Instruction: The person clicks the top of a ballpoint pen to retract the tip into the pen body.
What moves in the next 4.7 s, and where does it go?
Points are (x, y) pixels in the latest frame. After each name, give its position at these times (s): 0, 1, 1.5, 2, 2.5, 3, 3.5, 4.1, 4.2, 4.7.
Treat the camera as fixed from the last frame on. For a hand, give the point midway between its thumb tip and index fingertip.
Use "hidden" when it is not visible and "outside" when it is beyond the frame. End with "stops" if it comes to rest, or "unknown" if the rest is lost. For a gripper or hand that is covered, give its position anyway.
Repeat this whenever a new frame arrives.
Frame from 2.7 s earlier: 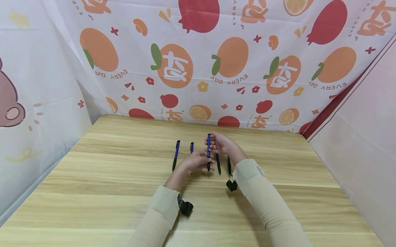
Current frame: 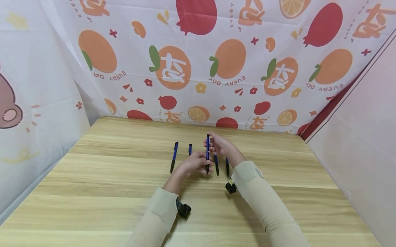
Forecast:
blue ballpoint pen with black grip: (217, 162) (217, 162) (217, 162) (217, 162) (217, 162) (217, 162) (218, 160) (219, 153) stops
left hand: (200, 161) (198, 164) (195, 165) (195, 162) (199, 157) (208, 160) (208, 162) (210, 156) stops
right hand: (195, 137) (194, 144) (197, 149) (194, 151) (202, 145) (209, 147) (207, 149) (209, 143) (208, 143) (210, 139)

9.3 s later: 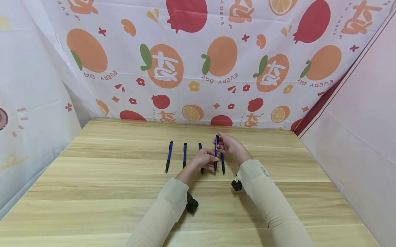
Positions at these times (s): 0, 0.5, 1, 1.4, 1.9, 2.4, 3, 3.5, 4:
right hand: (205, 137) (205, 137) (206, 137) (206, 136) (206, 136) (205, 135) (203, 140) (202, 144) (202, 145)

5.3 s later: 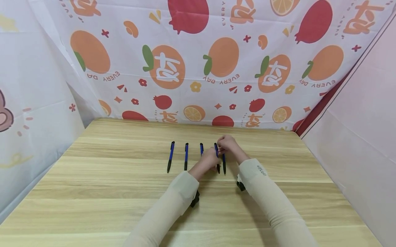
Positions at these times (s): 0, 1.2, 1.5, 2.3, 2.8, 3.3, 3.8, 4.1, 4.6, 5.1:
blue ballpoint pen with black grip: (224, 160) (224, 160) (228, 151) (230, 148) (228, 151) stops
left hand: (209, 160) (219, 157) (218, 157) (217, 153) (219, 157) stops
right hand: (208, 143) (220, 143) (219, 146) (217, 141) stops

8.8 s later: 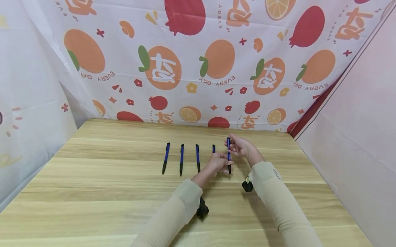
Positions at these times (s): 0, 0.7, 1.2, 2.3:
right hand: (217, 139) (216, 140) (215, 142) (215, 148)

